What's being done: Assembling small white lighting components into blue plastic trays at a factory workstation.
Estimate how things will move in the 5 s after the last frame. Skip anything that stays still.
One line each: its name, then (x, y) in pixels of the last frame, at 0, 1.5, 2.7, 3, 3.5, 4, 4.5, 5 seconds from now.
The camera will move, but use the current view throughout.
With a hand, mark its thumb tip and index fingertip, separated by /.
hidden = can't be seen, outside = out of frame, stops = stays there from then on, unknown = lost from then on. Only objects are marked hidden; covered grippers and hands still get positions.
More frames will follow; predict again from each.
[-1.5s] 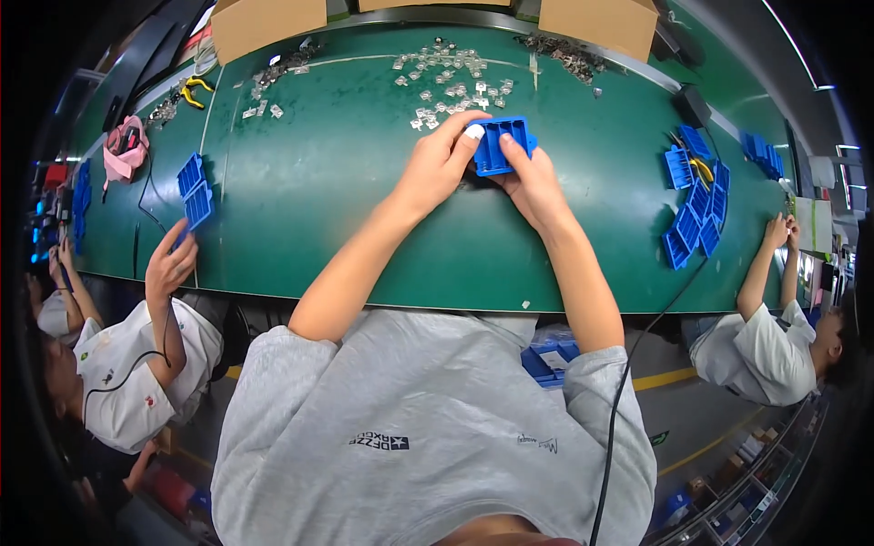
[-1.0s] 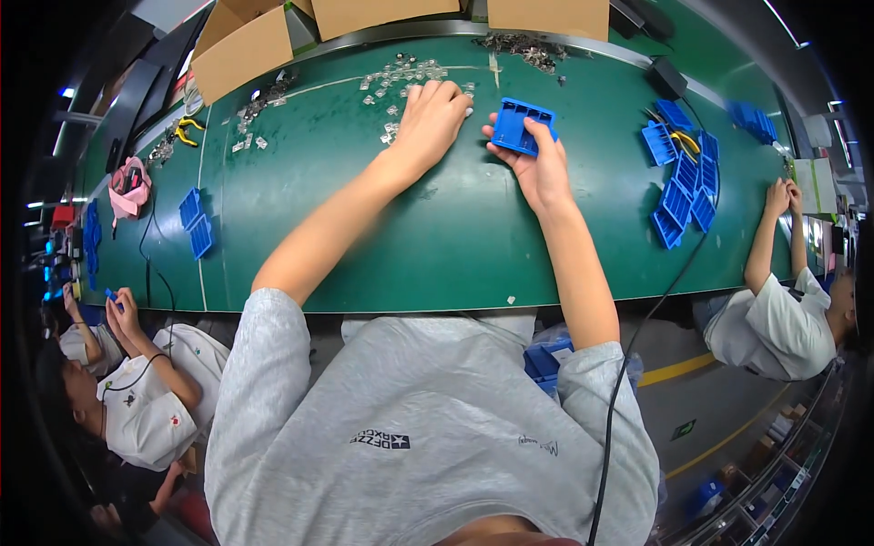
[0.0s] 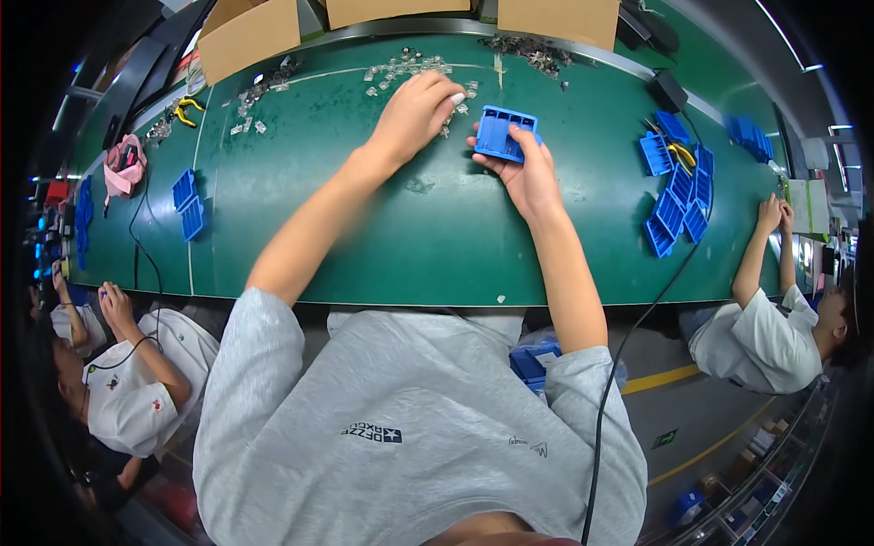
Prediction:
blue plastic tray: (505, 134) (472, 156) (476, 152) (468, 157) (482, 146) (458, 160) stops
small metal spring contact: hidden hidden (274, 123) (432, 135) (447, 145) (442, 134) hidden hidden
left hand: (452, 101)/(460, 91) (450, 133)/(466, 134) (263, 124)/(262, 116) (421, 140)/(422, 127) (438, 145)/(445, 140) (434, 136)/(438, 128) (439, 143)/(443, 133) (445, 141)/(445, 132)
right hand: (517, 123)/(493, 119) (471, 163)/(476, 138) (489, 140)/(470, 134) (488, 136)/(451, 132) (501, 131)/(477, 127) (477, 143)/(451, 145) (472, 148)/(450, 150) (467, 150)/(452, 147)

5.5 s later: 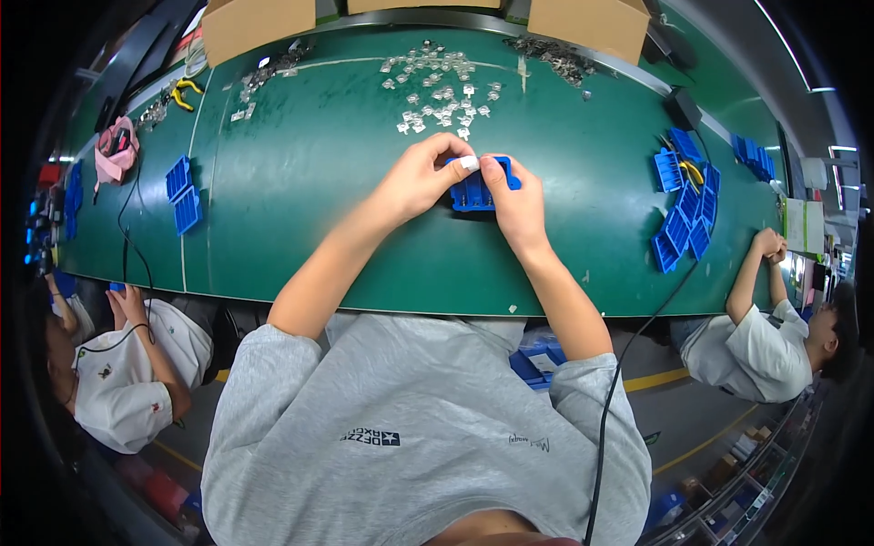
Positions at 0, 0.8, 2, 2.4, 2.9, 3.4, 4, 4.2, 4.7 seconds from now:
blue plastic tray: (481, 184) (622, 155) (461, 178) (465, 178) (474, 179) (385, 160) (186, 236) stops
blue plastic tray: hidden hidden hidden hidden hidden (700, 297) (651, 278) (626, 266) (440, 189)
left hand: (477, 163)/(472, 161) (591, 92)/(573, 84) (463, 154)/(472, 143) (467, 156)/(474, 147) (476, 157)/(481, 145) (370, 129)/(373, 124) (302, 132)/(309, 118) (396, 129)/(408, 118) (441, 170)/(437, 158)
right hand: (486, 157)/(478, 163) (646, 163)/(617, 147) (484, 167)/(459, 169) (483, 168)/(461, 167) (492, 161)/(471, 156) (523, 189)/(531, 158) (613, 277)/(633, 266) (601, 271)/(621, 256) (468, 185)/(466, 176)

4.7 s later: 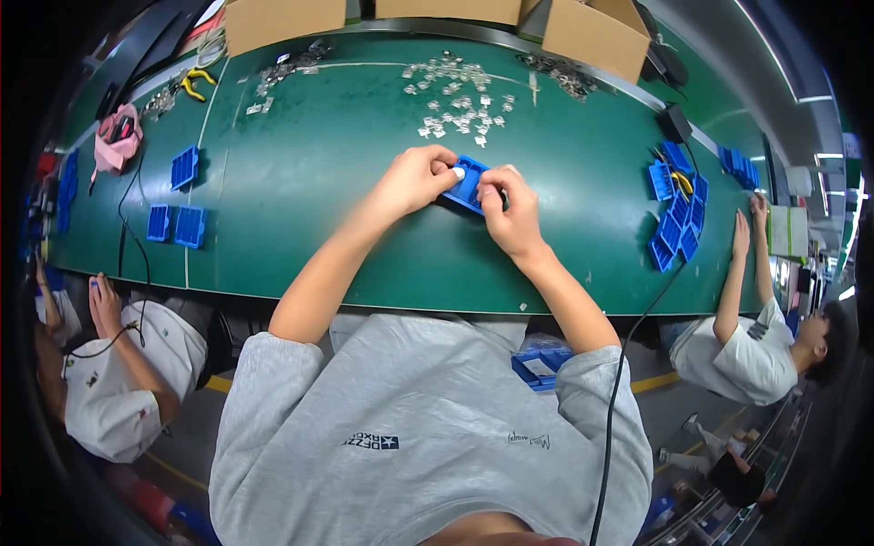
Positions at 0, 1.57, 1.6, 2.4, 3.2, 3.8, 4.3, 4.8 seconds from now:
blue plastic tray: (470, 184) (522, 155) (522, 155) (552, 145) (554, 146) (527, 155) (515, 151) (493, 165)
left hand: (456, 173)/(451, 161) (445, 78)/(451, 55) (451, 74)/(457, 49) (436, 105)/(449, 79) (466, 102)/(474, 94) (468, 149)/(470, 145) (469, 139)/(471, 133) (458, 142)/(466, 133)
right hand: (484, 187)/(482, 178) (517, 145)/(497, 138) (517, 144)/(496, 137) (547, 139)/(534, 137) (543, 136)/(526, 135) (516, 139)/(507, 135) (526, 137)/(511, 133) (498, 151)/(483, 152)

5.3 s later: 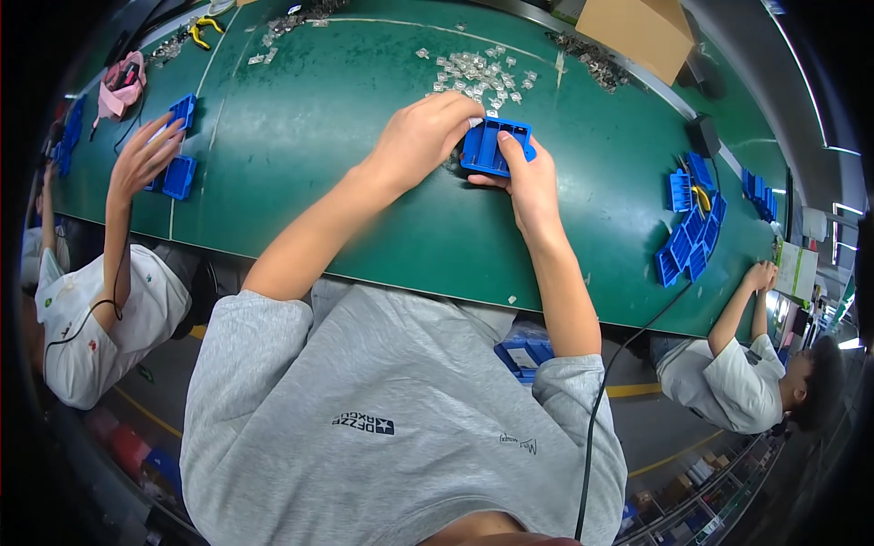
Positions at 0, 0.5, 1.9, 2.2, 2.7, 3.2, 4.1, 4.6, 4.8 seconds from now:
blue plastic tray: (496, 147) (498, 142) (505, 138) (515, 136) (549, 129) (542, 130) (521, 133) (485, 146) (485, 145)
small metal spring contact: hidden hidden hidden (489, 100) (464, 123) (472, 130) (478, 131) (481, 112) hidden
left hand: (467, 121)/(478, 111) (483, 110)/(493, 122) (352, 35)/(356, 24) (470, 99)/(489, 84) (438, 88)/(446, 77) (468, 136)/(469, 122) (471, 127)/(477, 123) (468, 115)/(471, 103) (470, 118)/(473, 107)
right hand: (505, 130)/(491, 132) (508, 133)/(509, 121) (523, 124)/(507, 117) (536, 121)/(510, 109) (576, 120)/(545, 107) (566, 119)/(542, 116) (542, 121)/(513, 113) (508, 131)/(479, 130) (508, 132)/(481, 129)

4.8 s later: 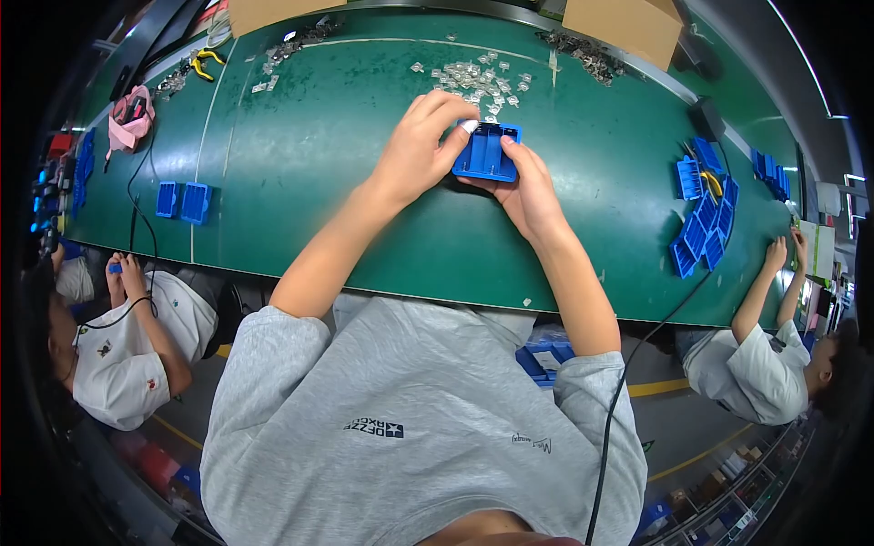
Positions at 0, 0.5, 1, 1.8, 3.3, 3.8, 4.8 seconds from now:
blue plastic tray: (486, 152) (485, 156) (490, 160) (599, 122) (498, 141) (485, 151) (489, 155)
left hand: (469, 126)/(470, 115) (480, 130)/(480, 130) (480, 136)/(482, 137) (527, 30)/(523, 21) (481, 118)/(485, 105) (484, 126)/(491, 117) (493, 135)/(495, 123)
right hand: (508, 136)/(482, 136) (510, 132)/(482, 135) (492, 135)/(483, 139) (621, 117)/(583, 103) (522, 127)/(497, 125) (502, 138)/(480, 140) (512, 129)/(484, 133)

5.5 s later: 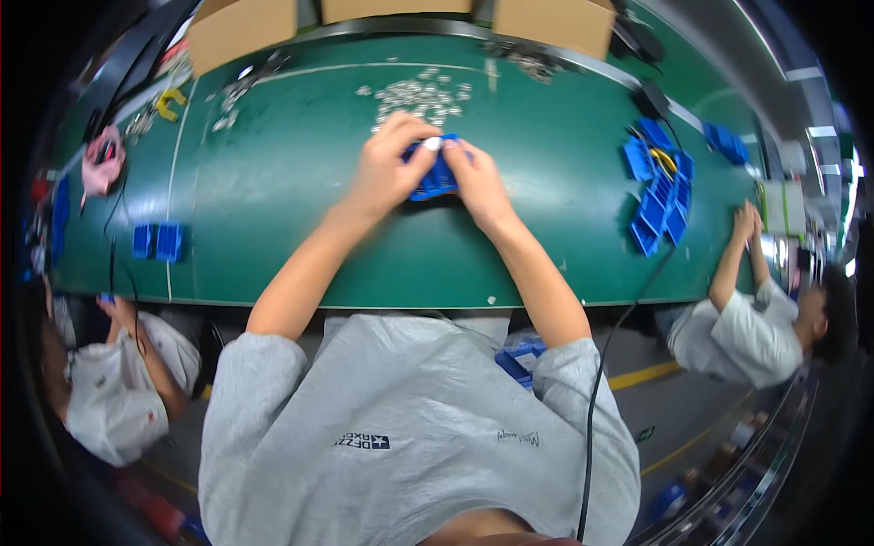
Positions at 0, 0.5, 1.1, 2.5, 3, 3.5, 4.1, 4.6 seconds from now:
blue plastic tray: (434, 168) (192, 208) stops
blue plastic tray: (643, 235) (639, 231) (453, 185) (481, 136) (470, 142) (466, 144) (459, 144) (458, 145)
blue plastic tray: (653, 212) (652, 214) (526, 159) stops
left hand: (431, 145)/(434, 134) (180, 188)/(175, 179) (440, 167)/(445, 166) (369, 117)/(372, 106) (402, 98)/(405, 86) (409, 97)/(409, 86) (413, 151)/(425, 137) (420, 143)/(425, 133)
right hand: (445, 142)/(428, 148) (622, 231)/(647, 225) (460, 220)/(455, 208) (494, 126)/(479, 124) (483, 129)/(464, 132) (476, 131)/(460, 132) stops

